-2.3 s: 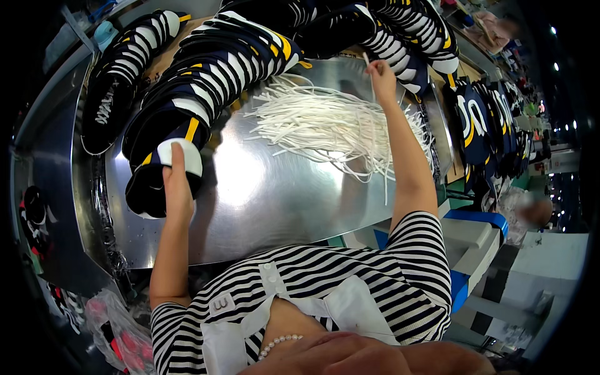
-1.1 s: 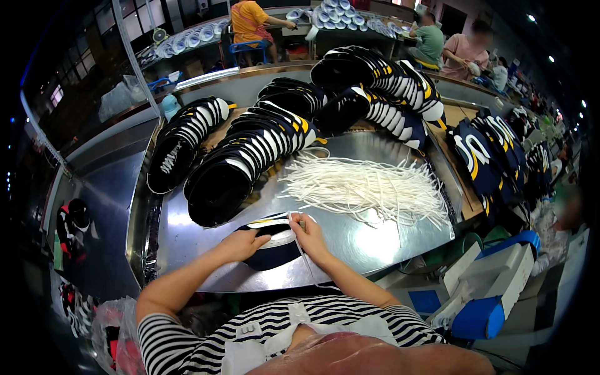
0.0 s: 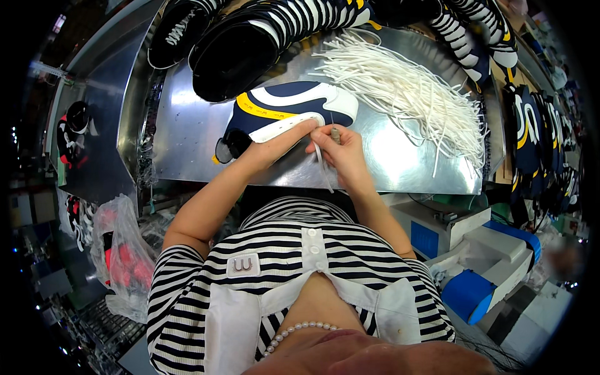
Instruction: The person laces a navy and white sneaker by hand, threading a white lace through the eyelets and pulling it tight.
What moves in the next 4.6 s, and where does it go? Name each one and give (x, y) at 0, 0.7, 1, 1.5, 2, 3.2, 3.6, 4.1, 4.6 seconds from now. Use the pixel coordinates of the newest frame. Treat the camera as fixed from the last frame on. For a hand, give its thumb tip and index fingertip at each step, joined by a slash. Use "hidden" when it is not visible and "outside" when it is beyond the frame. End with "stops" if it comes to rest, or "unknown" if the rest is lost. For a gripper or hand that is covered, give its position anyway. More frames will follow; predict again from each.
navy and white sneaker upper: (286, 112) (294, 120) (296, 122) (287, 135) (278, 116) (293, 92) (248, 52) (284, 130) (286, 131)
white shoelace: (322, 164) (319, 161) (319, 163) (316, 165) (320, 174) (323, 121) (310, 123) (323, 114) (314, 111)
left hand: (309, 122)/(312, 118) (312, 134)/(317, 131) (313, 137)/(318, 133) (308, 147)/(309, 136) (285, 120)/(284, 117) (295, 118)/(300, 109) (230, 82)/(232, 71) (293, 139)/(293, 132) (308, 130)/(300, 128)
right hand: (314, 134)/(311, 138) (329, 141)/(328, 138) (334, 142)/(331, 141) (320, 137)/(325, 133) (320, 119)/(332, 105) (314, 144)/(315, 145) (363, 211)/(360, 211) (317, 126)/(314, 122) (323, 129)/(329, 122)

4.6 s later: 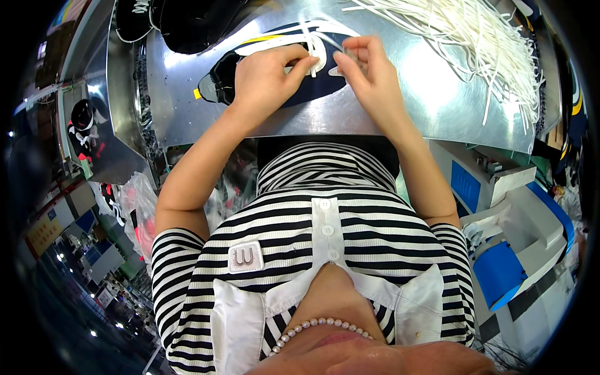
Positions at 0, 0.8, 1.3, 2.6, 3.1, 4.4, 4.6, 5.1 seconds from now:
navy and white sneaker upper: (286, 67) (286, 69) (273, 91) (284, 54) (301, 59) (289, 50) (289, 53) (289, 62)
white shoelace: (319, 37) (341, 38) (339, 123) (315, 95) (329, 109) (333, 81) (332, 81) (339, 92)
small metal lacing hook: (351, 54) hidden hidden (369, 41) (388, 57) (350, 40) (354, 36) (340, 50)
left hand: (315, 62)/(305, 60) (309, 83)/(315, 68) (289, 130)/(301, 123) (293, 60)/(295, 60) (310, 64)/(310, 59) (301, 31)/(300, 26) (289, 37)/(288, 28) (304, 46)/(300, 53)
right hand: (334, 59)/(343, 49) (319, 72)/(333, 61) (404, 56)/(390, 54) (333, 46)/(356, 44) (357, 59)/(371, 50) (332, 40)/(333, 32) (327, 38)/(321, 37) (317, 56)/(327, 37)

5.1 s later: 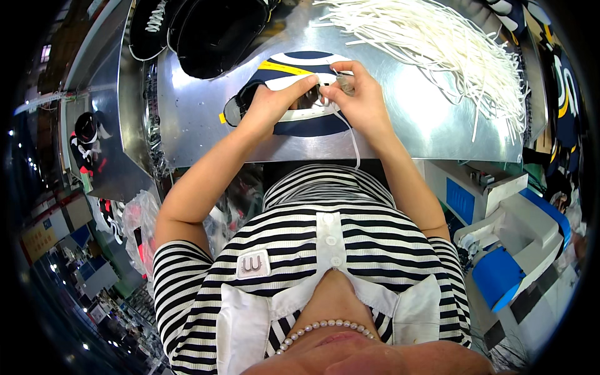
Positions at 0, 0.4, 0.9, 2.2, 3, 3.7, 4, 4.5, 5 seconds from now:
navy and white sneaker upper: (300, 92) (302, 94) (300, 93) (298, 93) (301, 89) (302, 100) (307, 105) (291, 110) (289, 105)
white shoelace: (344, 120) (344, 125) (331, 126) (331, 105) (326, 97) (325, 122) (326, 108) (324, 114) (318, 118)
small metal lacing hook: (345, 82) (353, 97) hidden (345, 59) (340, 105) (323, 107) (326, 100) (332, 86) (344, 89)
left hand: (315, 78)/(309, 84) (316, 91)/(309, 88) (317, 101)/(319, 99) (305, 118)/(298, 114) (310, 114)/(305, 101) (309, 131)/(304, 125) (309, 135)/(304, 114) (301, 103)/(285, 85) (299, 108)/(292, 87)
right hand: (325, 87)/(333, 69) (332, 97)/(340, 92) (324, 94)/(332, 84) (344, 68)/(342, 59) (324, 109)/(332, 104) (316, 113)/(313, 107) (352, 46)/(344, 36) (311, 93)/(313, 84) (313, 103)/(320, 91)

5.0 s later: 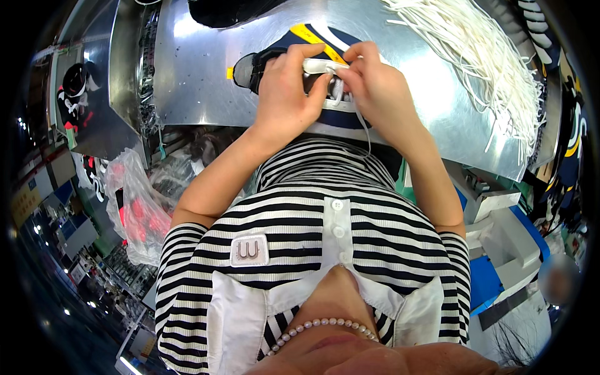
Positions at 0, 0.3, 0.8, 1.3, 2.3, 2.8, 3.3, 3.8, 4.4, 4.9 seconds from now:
navy and white sneaker upper: (311, 71) (319, 71) (329, 70) (330, 43) (331, 53) (335, 53) (337, 52) (342, 58) (324, 73) (339, 77)
white shoelace: (341, 92) (352, 79) (358, 79) (351, 57) (365, 58) (365, 57) (367, 59) (368, 63) (346, 102) (373, 91)
small metal lacing hook: (377, 66) (384, 70) (394, 76) (353, 162) (393, 62) (381, 93) (375, 88) (370, 82) (362, 74) (368, 68)
left hand: (321, 77)/(318, 52) (316, 72)/(313, 43) (315, 77)/(304, 49) (336, 63)/(337, 49) (346, 78)/(345, 59) (354, 76)/(346, 60) (354, 80)/(348, 65) (355, 91)/(360, 78) (331, 101)/(338, 99) (341, 103)/(347, 79)
right hand: (340, 74)/(350, 63) (366, 67)/(377, 67) (369, 79)/(380, 76) (350, 154)/(358, 151) (376, 57)/(382, 50) (377, 96)/(385, 89) (371, 87)/(375, 86) (363, 80)/(376, 74) (354, 82)/(355, 69) (513, 48)/(515, 35)

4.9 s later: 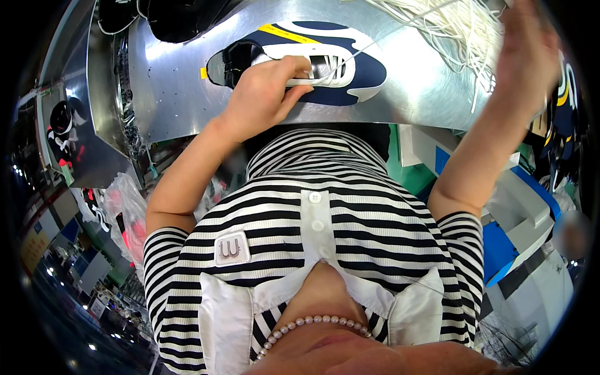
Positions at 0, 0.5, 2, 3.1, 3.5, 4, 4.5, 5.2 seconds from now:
navy and white sneaker upper: (300, 64) (274, 67) (294, 69) (296, 52) (291, 43) (286, 48) (288, 47) (289, 53)
white shoelace: (334, 69) (306, 71) (303, 70) (313, 49) (310, 40) (302, 44) (310, 40) (319, 50)
small metal lacing hook: (328, 49) (332, 42) hidden (332, 92) (374, 95) (335, 54) (325, 74) (368, 29)
left hand: (307, 89)/(307, 64) (303, 57)/(281, 33) (266, 57)/(260, 26) (293, 34)/(297, 22) (282, 62)/(276, 32) (294, 73)/(288, 56) (301, 70)/(289, 53) (310, 88)/(311, 71)
right hand: outside (307, 44)/(309, 34) (316, 62)/(318, 49) (305, 99)/(293, 92) (342, 92)/(337, 80) (309, 54)/(312, 55) (323, 76)/(332, 75) (356, 39)/(356, 37)

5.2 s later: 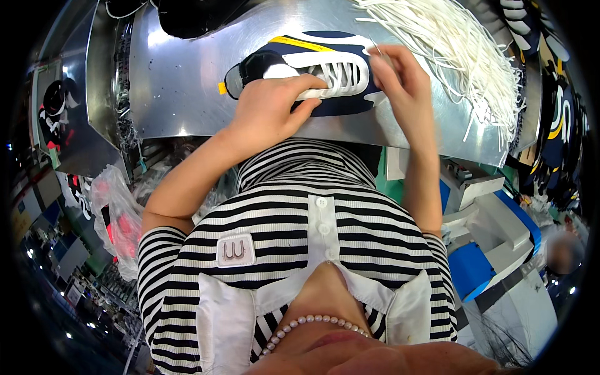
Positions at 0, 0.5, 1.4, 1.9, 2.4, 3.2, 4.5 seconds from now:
navy and white sneaker upper: (307, 73) (305, 79) (316, 85) (100, 32) outside outside outside
white shoelace: (337, 75) (331, 79) (341, 93) (210, 4) outside stops
small metal lacing hook: (382, 54) (367, 58) (372, 51) hidden hidden hidden (364, 62)
navy and white sneaker upper: (202, 15) (202, 15) (202, 15) (202, 15) (202, 15) (255, 53) (298, 39)
white shoelace: hidden hidden hidden hidden hidden (389, 170) (334, 109)
left hand: (316, 106)/(319, 89) (308, 59)/(301, 62) (260, 105)/(242, 81) (127, 29)/(119, 31) outside (327, 118)/(323, 83) (320, 40)/(336, 47)
right hand: (369, 63)/(368, 60) (345, 56)/(346, 47) (351, 54)/(352, 53) outside outside (535, 134)/(535, 123) (342, 58)/(338, 60)

